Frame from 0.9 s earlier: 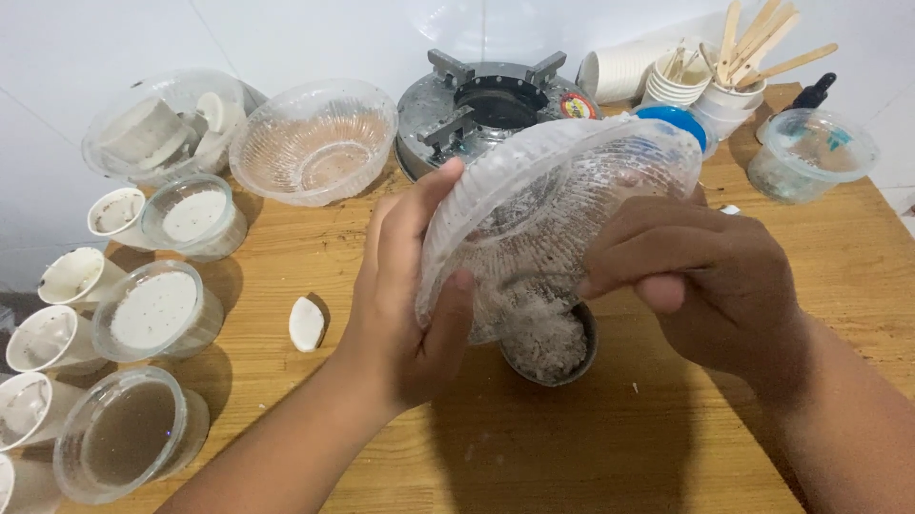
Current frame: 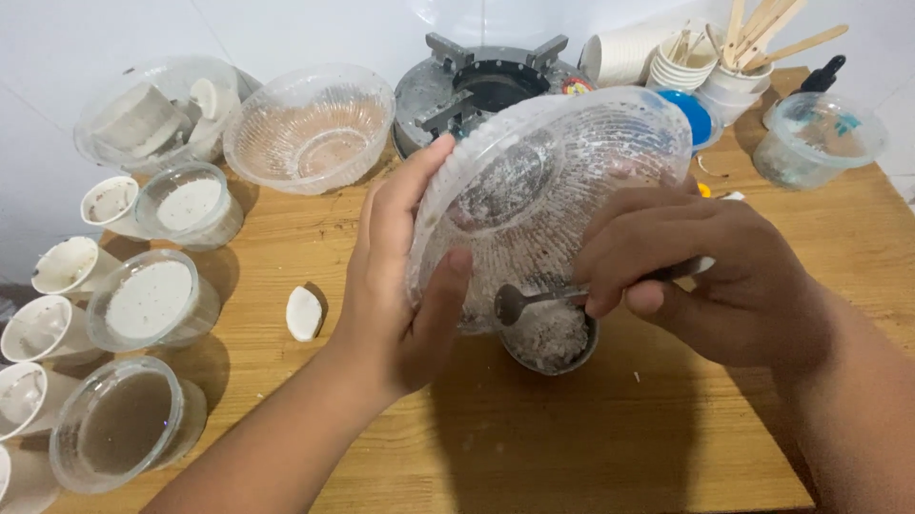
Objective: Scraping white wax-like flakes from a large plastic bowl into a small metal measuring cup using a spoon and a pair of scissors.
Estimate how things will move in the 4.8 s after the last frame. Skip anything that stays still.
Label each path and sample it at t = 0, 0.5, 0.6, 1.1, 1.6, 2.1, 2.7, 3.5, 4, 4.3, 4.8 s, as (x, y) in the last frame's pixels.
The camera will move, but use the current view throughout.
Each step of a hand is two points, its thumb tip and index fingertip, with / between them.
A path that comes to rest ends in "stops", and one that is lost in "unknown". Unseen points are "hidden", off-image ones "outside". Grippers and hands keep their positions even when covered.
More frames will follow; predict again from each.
large clear ribbed plastic bowl with white residue: (543, 200) (546, 202) (546, 202) (546, 200) (547, 200) (545, 201) (542, 196) (530, 180) (540, 186) (551, 195) (552, 197)
small metal spoon: (593, 288) (612, 275) (617, 271) (595, 266) (614, 267) (614, 260) (613, 265) (599, 235) (611, 255) (619, 252) (618, 260)
left hand: (457, 245)/(438, 145) (463, 247)/(441, 150) (461, 247)/(442, 150) (461, 248)/(438, 152) (460, 247)/(441, 147) (457, 250)/(436, 148) (452, 242)/(433, 145) (427, 252)/(416, 129) (443, 263)/(428, 136) (453, 287)/(426, 153) (456, 294)/(427, 162)
right hand: (633, 295)/(597, 313) (642, 278)/(623, 300) (647, 271)/(631, 295) (629, 286)/(583, 283) (647, 279)/(624, 286) (666, 277)/(628, 280) (649, 275)/(611, 281) (661, 256)/(594, 254) (655, 263)/(608, 273) (673, 266)/(618, 265) (681, 267)/(614, 278)

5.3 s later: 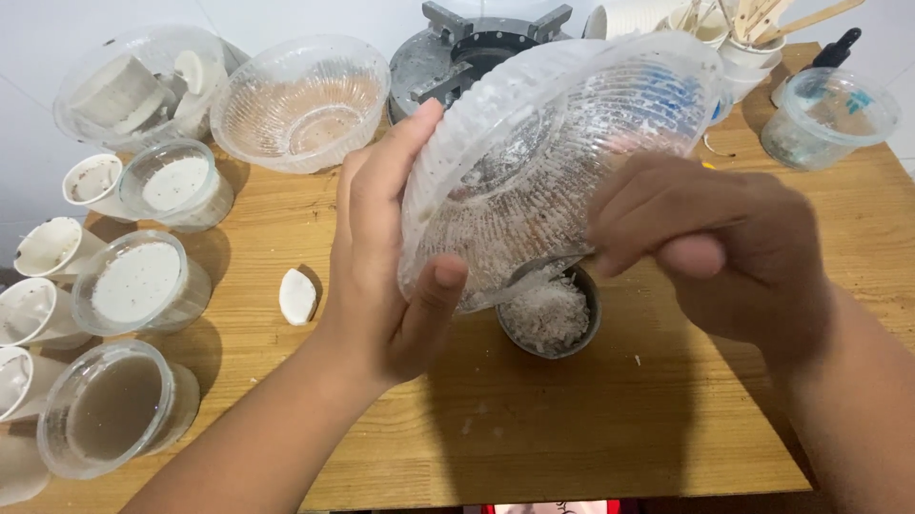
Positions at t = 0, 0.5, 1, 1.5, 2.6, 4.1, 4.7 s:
large clear ribbed plastic bowl with white residue: (550, 167) (546, 165) (522, 158) (513, 185) (538, 228) (553, 246) (560, 264)
small metal spoon: (608, 251) (628, 238) (638, 222) (671, 128) (549, 213) (619, 188) (604, 215)
left hand: (447, 264)/(415, 117) (436, 257)/(415, 109) (416, 225)/(403, 87) (359, 142)/(410, 110) (382, 178)/(454, 98) (424, 182)/(478, 143) (426, 181)/(496, 138)
right hand: (678, 255)/(601, 273) (692, 254)/(636, 269) (717, 227)/(641, 240) (804, 154)/(688, 141) (597, 230)/(543, 215) (686, 175)/(608, 175) (652, 194)/(588, 221)

